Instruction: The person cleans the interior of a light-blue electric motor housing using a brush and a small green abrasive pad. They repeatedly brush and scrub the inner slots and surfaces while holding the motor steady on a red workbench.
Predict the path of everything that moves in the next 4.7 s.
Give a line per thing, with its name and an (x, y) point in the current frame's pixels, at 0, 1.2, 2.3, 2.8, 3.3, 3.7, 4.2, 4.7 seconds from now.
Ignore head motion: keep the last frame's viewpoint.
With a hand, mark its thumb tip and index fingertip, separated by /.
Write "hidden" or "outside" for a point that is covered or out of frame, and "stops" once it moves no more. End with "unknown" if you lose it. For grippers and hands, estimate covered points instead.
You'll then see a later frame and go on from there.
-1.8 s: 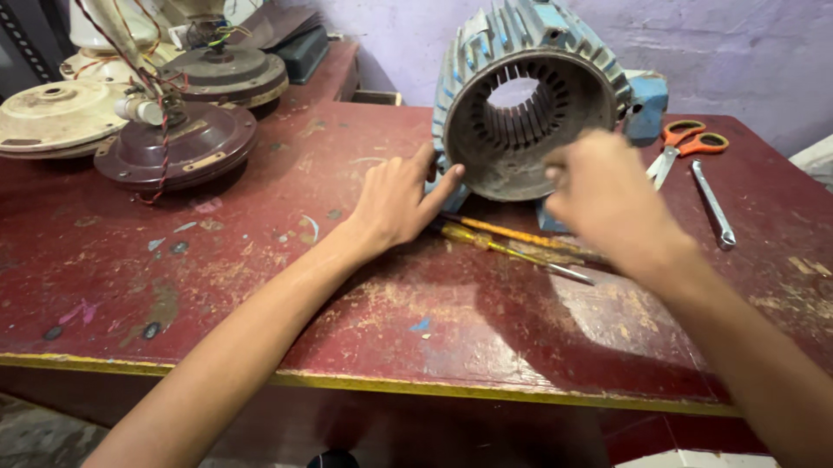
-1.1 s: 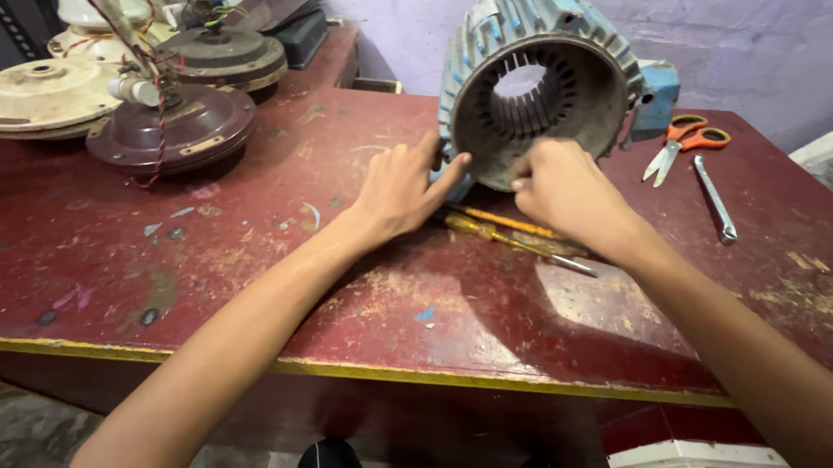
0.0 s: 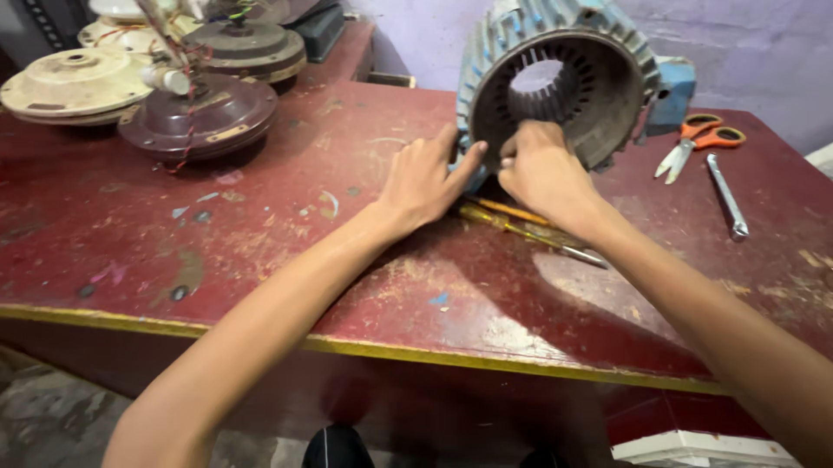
orange-handled paintbrush: (527, 216) (527, 216) (527, 216) (527, 216) (553, 224) (583, 208) (687, 84) (706, 96)
right hand: (512, 161)/(516, 155) (528, 177)/(526, 170) (533, 176)/(528, 170) (611, 206)/(592, 191) (586, 223)/(574, 215) (597, 219)/(598, 205) (602, 103)/(613, 103) (601, 117)/(613, 115)

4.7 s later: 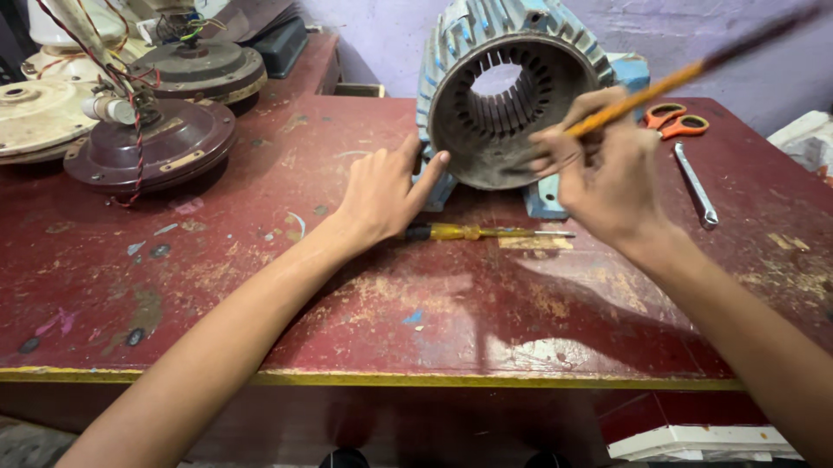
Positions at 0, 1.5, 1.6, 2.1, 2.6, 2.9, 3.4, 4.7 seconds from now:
orange-handled paintbrush: (644, 95) (641, 174) (610, 202) (573, 188) (555, 217) (559, 215) (592, 187) (645, 124)
left hand: (443, 156)/(412, 158) (446, 161)/(415, 158) (446, 161)/(415, 156) (447, 162)/(415, 157) (446, 162)/(415, 154) (447, 161)/(417, 153) (446, 163)/(421, 146) (394, 118)/(389, 128)
right hand: (558, 118)/(569, 115) (549, 140)/(553, 166) (531, 158)/(538, 170) (531, 149)/(533, 125) (493, 168)/(479, 149) (502, 177)/(485, 154) (542, 127)/(527, 108) (572, 120)/(538, 128)

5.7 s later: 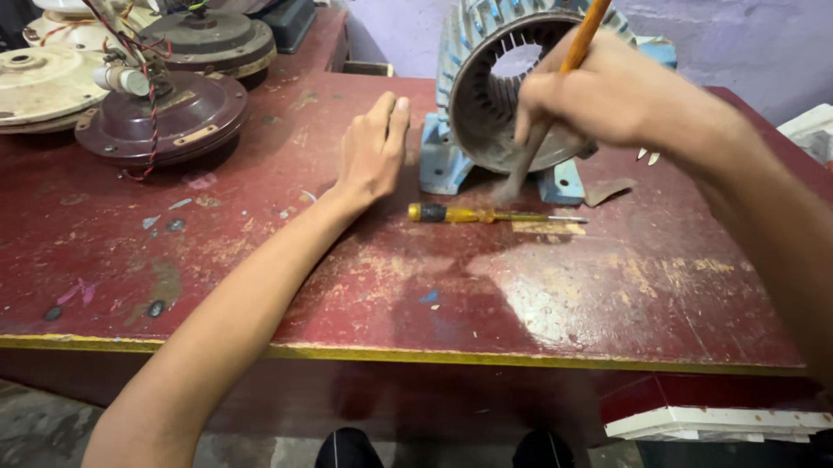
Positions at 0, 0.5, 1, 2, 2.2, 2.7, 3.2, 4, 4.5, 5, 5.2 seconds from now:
orange-handled paintbrush: (568, 65) (486, 121) (505, 108) (552, 201) (555, 205) (531, 193) (522, 196) stops
small green abrasive pad: (608, 191) (608, 191) (608, 191) (608, 191) (608, 191) (608, 191) (608, 191) (608, 191) (615, 201) (662, 131) (634, 125)
left hand: (402, 99)/(398, 116) (390, 99)/(392, 116) (391, 101)/(393, 123) (441, 138)/(426, 130) (434, 125)/(423, 100) (425, 114)/(414, 104) (432, 121)/(416, 118) (439, 134)/(416, 134) stops
right hand: (539, 103)/(540, 137) (481, 134)/(518, 135) (504, 114)/(539, 122) (530, 187)/(540, 169) (537, 191)/(548, 176) (521, 198)/(539, 195) (529, 200)/(531, 184) (627, 177)/(641, 177) (624, 194)/(593, 183) (660, 149)/(660, 141) (633, 153)/(611, 189)

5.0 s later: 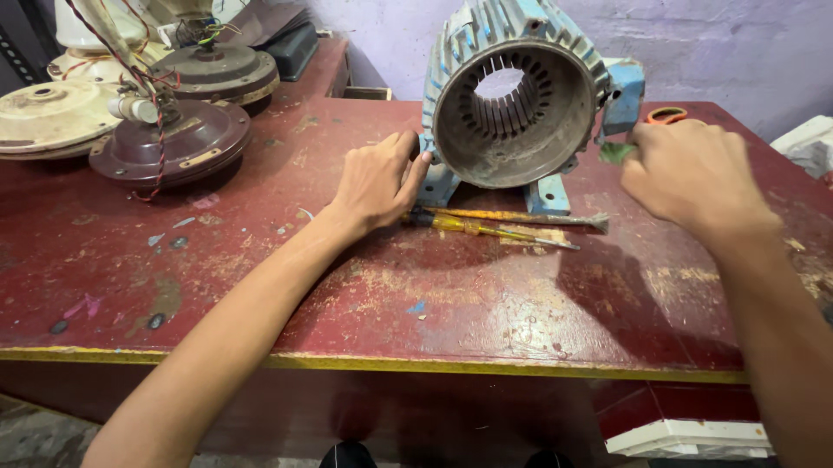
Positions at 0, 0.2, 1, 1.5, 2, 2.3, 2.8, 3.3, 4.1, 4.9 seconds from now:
small green abrasive pad: (616, 152) (586, 145) (464, 116) (497, 112) (494, 124) (484, 132) (481, 141) (476, 167) (484, 160) (487, 168)
left hand: (427, 156)/(409, 153) (427, 157)/(409, 154) (433, 153)/(416, 148) (435, 156)/(418, 153) (434, 157)/(417, 152) (433, 157)/(417, 151) (433, 157)/(417, 151) (437, 153)/(417, 146) (443, 154)/(417, 147) (445, 152)/(421, 144)
right hand: (641, 164)/(642, 156) (610, 169)/(594, 203) (480, 153)/(488, 140) (479, 148)/(495, 144) (487, 142)/(500, 153) (481, 149)/(488, 149) (483, 159)/(478, 151) (486, 170)/(478, 167) (488, 179)/(486, 174) (492, 178)/(482, 171)

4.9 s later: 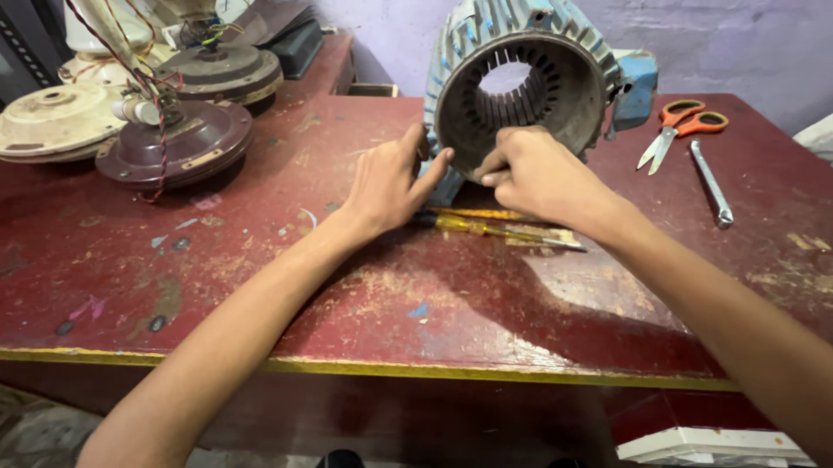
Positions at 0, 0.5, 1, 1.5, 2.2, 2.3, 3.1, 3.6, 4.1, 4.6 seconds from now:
right hand: (495, 180)/(485, 174) (499, 175)/(494, 169) (507, 183)/(497, 174) (496, 185)/(482, 178) (504, 188)/(490, 180) (505, 188)/(487, 179) (506, 190)/(486, 178) (513, 183)/(504, 172) (503, 186)/(489, 177) (495, 184)/(473, 178)

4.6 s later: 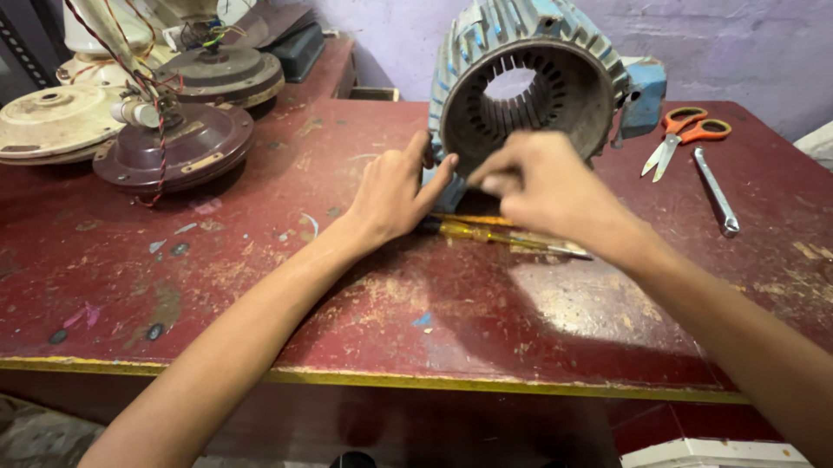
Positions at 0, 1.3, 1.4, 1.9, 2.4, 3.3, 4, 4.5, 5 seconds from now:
right hand: (502, 186)/(479, 180) (518, 171)/(502, 162) (523, 173)/(509, 166) (506, 167)/(492, 158) (478, 150)/(474, 134) (503, 167)/(512, 154) (502, 180)/(498, 169) (513, 165)/(520, 168) (493, 167)/(493, 167)

